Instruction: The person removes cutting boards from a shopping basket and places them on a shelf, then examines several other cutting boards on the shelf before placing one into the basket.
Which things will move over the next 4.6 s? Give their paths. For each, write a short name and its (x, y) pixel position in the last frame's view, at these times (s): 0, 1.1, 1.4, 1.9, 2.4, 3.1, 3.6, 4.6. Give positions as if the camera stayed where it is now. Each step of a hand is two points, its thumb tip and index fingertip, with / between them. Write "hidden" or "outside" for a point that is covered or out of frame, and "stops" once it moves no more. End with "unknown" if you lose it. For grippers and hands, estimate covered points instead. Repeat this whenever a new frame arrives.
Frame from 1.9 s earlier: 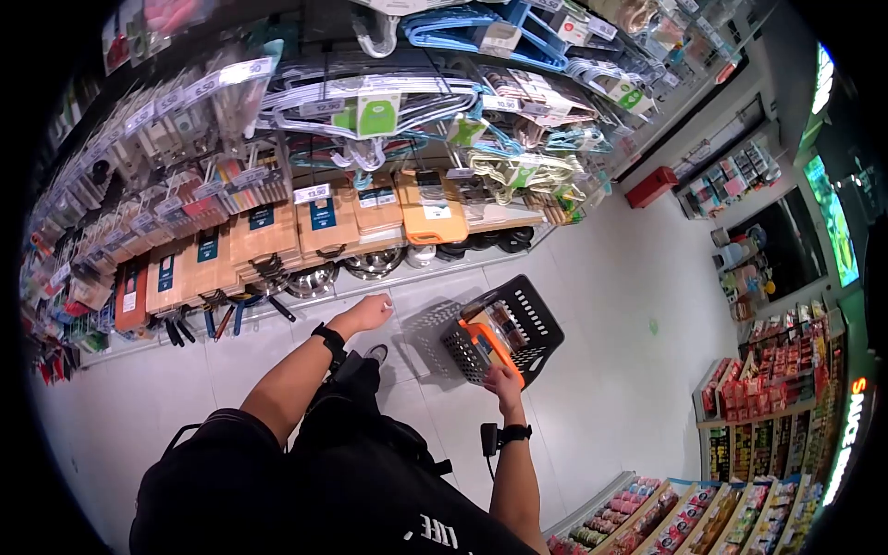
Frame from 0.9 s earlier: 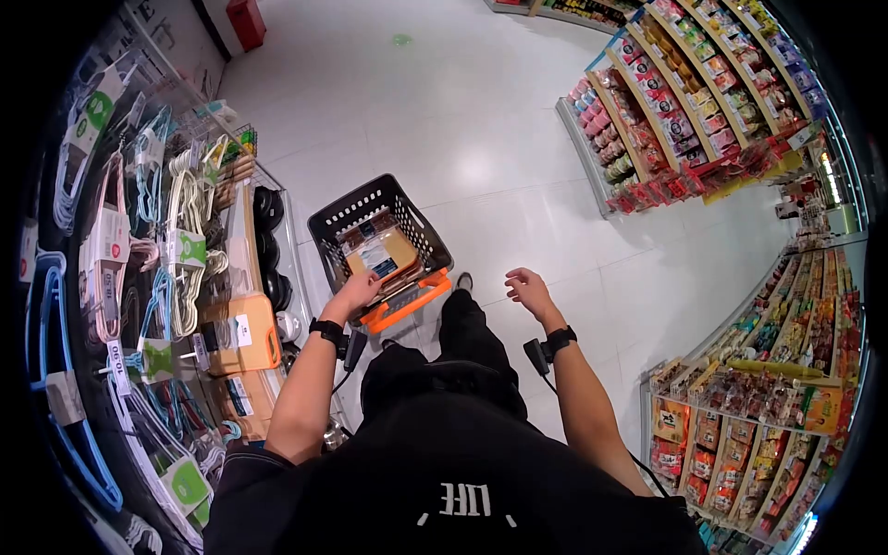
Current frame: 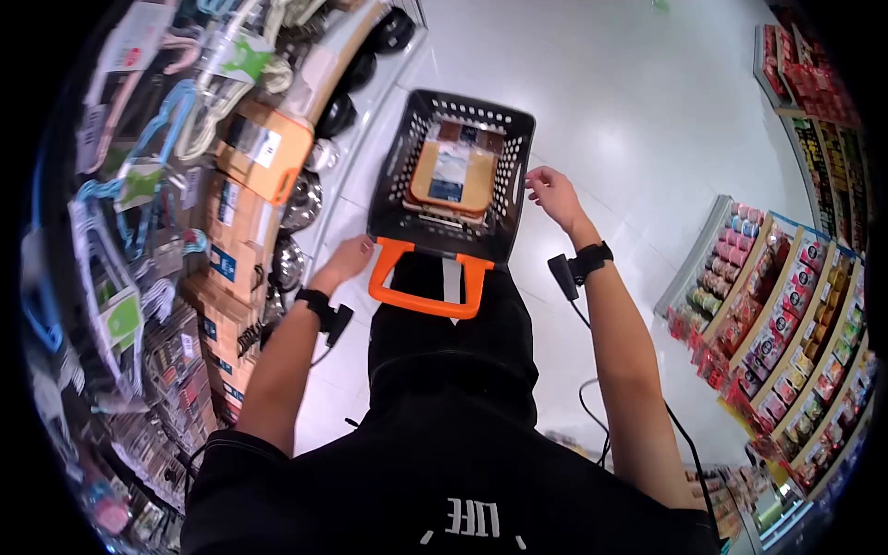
orange-rimmed tan cutting board: (454, 172) (445, 168) (444, 144) (453, 126) (472, 110) (460, 156) (459, 157) (498, 190)
left hand: (370, 244)/(369, 242) (402, 145)/(391, 144) (401, 144)/(394, 143) (406, 147)/(402, 145) (410, 143)/(403, 144) (410, 143)/(402, 144) (405, 145)/(398, 145) (394, 179)/(388, 170)
right hand: (533, 180)/(526, 179) (424, 195)/(422, 175) (440, 162)/(434, 146) (451, 131)/(455, 121) (463, 114)/(471, 109) (487, 164)/(479, 169) (474, 172)/(471, 172) (530, 216)/(529, 210)

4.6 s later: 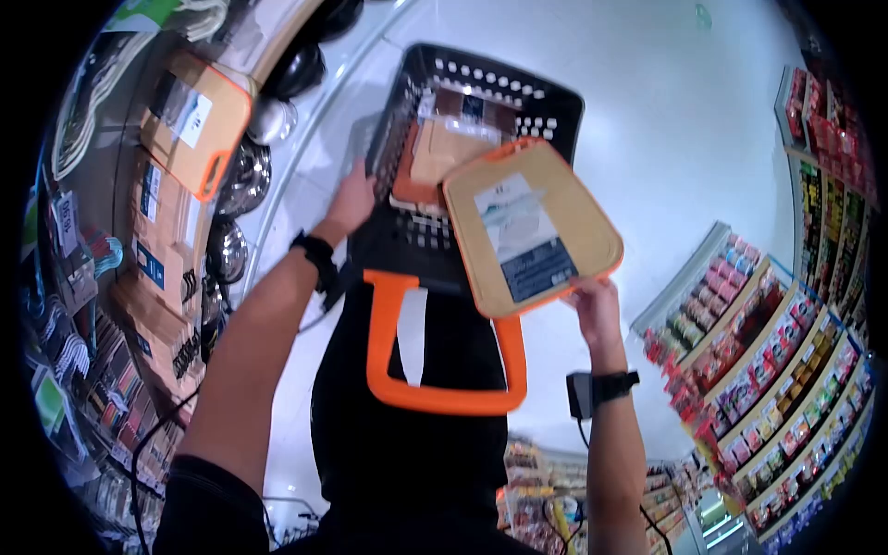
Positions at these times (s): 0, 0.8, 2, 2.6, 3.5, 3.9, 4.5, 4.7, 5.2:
black shopping basket with orange handle: (465, 173) (415, 422) stops
orange-rimmed tan cutting board: (531, 228) (542, 326) outside outside outside outside outside stops
left hand: (372, 178)/(363, 163) (268, 178)/(316, 195) unknown
right hand: (576, 281)/(574, 270) (667, 394)/(669, 363) outside unknown

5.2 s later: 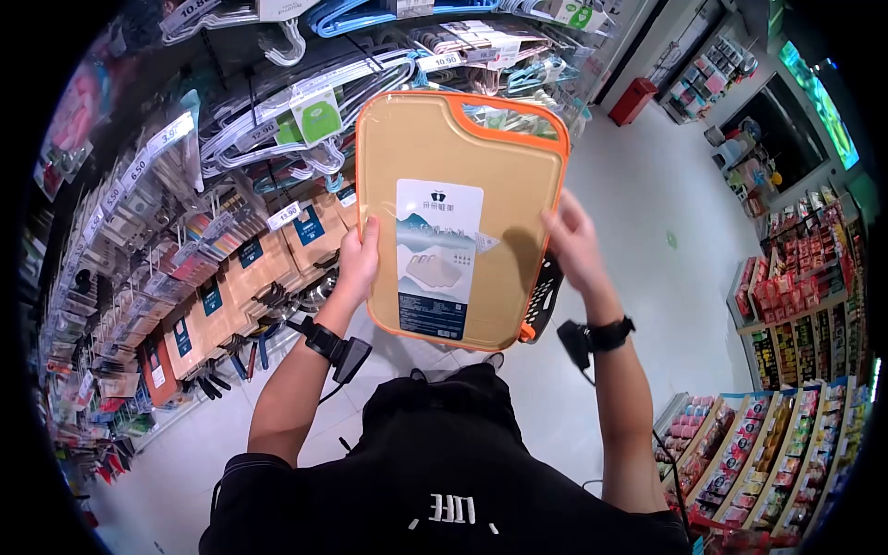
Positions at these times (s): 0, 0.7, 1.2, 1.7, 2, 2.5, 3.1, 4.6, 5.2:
orange-rimmed tan cutting board: (458, 219) (463, 240) (446, 221) (454, 235) (441, 242) (430, 252) (479, 257) (377, 322) (403, 300)
left hand: (374, 216)/(388, 227) (377, 236)/(394, 247) (376, 220)/(393, 219) (403, 243)/(411, 233) (399, 253)/(404, 244) (396, 270)/(397, 255) (445, 278)/(443, 264) (303, 350)/(293, 333) (309, 301)/(323, 305)
right hand: (542, 213)/(538, 186) (554, 143)/(545, 134) (520, 258)/(513, 237) (521, 255)/(523, 235) (469, 317)/(459, 303) (480, 322)/(460, 308) (557, 307)/(554, 296) (469, 239)/(468, 256) (509, 299)/(491, 320)

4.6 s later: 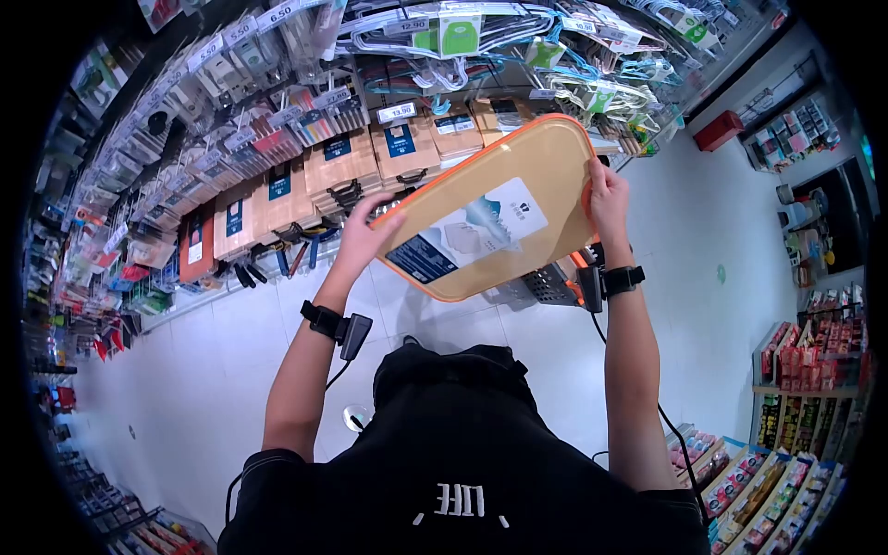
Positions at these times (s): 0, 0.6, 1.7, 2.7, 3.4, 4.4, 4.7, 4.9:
orange-rimmed tan cutting board: (488, 211) (503, 211) (548, 204) (543, 182) (604, 230) (598, 243) (588, 251) (589, 253)
orange-rimmed tan cutting board: (502, 119) (502, 119) (502, 119) (502, 119) (498, 135) (487, 123) stops
left hand: (401, 219)/(393, 203) (408, 188)/(417, 198) (480, 156)/(474, 176) (488, 147)/(483, 161) (525, 169)/(535, 149) (527, 169)/(540, 165) stops
right hand: (593, 162)/(584, 180) (599, 239)/(578, 254) (604, 223)/(596, 224) (584, 177)/(577, 182) (639, 243)/(634, 249) (633, 260)/(627, 264) (632, 272)/(626, 275) (632, 274)/(628, 276)

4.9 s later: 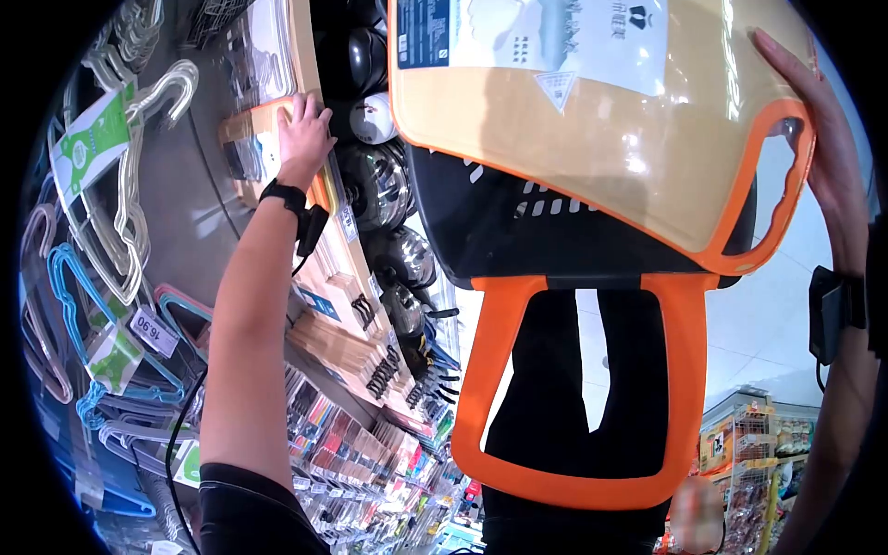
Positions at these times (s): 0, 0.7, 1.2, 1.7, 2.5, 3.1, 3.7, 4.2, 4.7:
orange-rimmed tan cutting board: (604, 100) (444, 137) (280, 202) (251, 224) (279, 188) (266, 191) (260, 186) (265, 180) (271, 175)
orange-rimmed tan cutting board: (275, 153) (294, 147) (298, 137) (298, 137) (298, 137) (298, 137) hidden hidden hidden
left hand: (330, 141)/(324, 111) (342, 199)/(293, 173) (335, 233)/(309, 218) (405, 275)/(387, 265) (331, 237)/(322, 236) (314, 229)/(327, 215) (298, 220)/(311, 203) (313, 209)/(329, 200) (313, 212)/(327, 204)
right hand: (777, 53)/(752, 37) (610, 7)/(604, 7) (315, 111)/(347, 88) (255, 173)/(272, 162) (330, 178)/(331, 183) (306, 129)/(315, 111) (277, 132)/(289, 126) (269, 137)/(287, 113) (275, 121)/(281, 98)

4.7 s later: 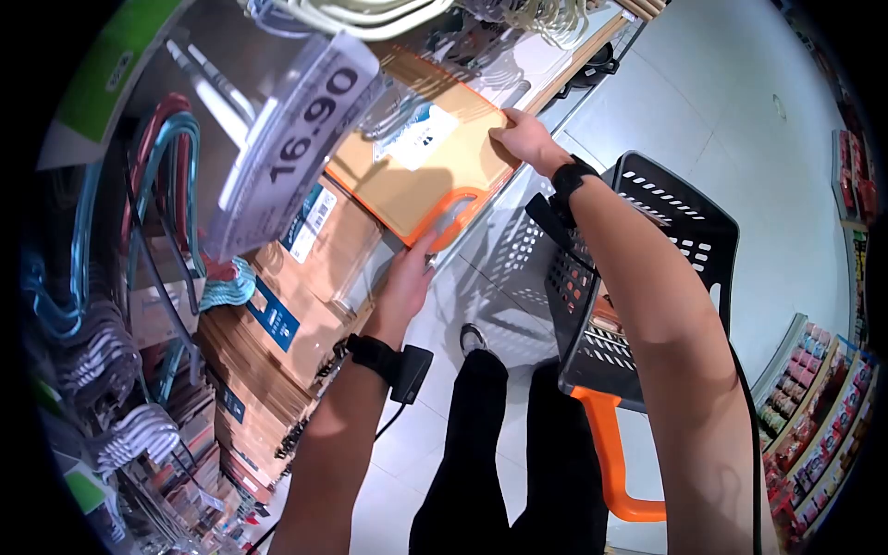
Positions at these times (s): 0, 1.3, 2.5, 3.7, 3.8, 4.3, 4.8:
black shopping basket with orange handle: (645, 284) (645, 284) (626, 314) (579, 373) (581, 372) (588, 360) (593, 344)
orange-rimmed tan cutting board: (416, 155) (415, 179) stops
crumpled clear plastic wrap: hidden hidden (689, 367) (624, 375) (633, 356) (600, 372) hidden
left hand: (431, 234)/(431, 234) (479, 404)/(472, 389) (591, 273)/(577, 263) (549, 306)/(538, 298) stops
right hand: (494, 130)/(499, 117) (641, 373)/(635, 350) (684, 405)/(695, 378) (630, 364)/(630, 366) (647, 347)/(642, 352) (607, 386)/(605, 382) (608, 392)/(609, 383)

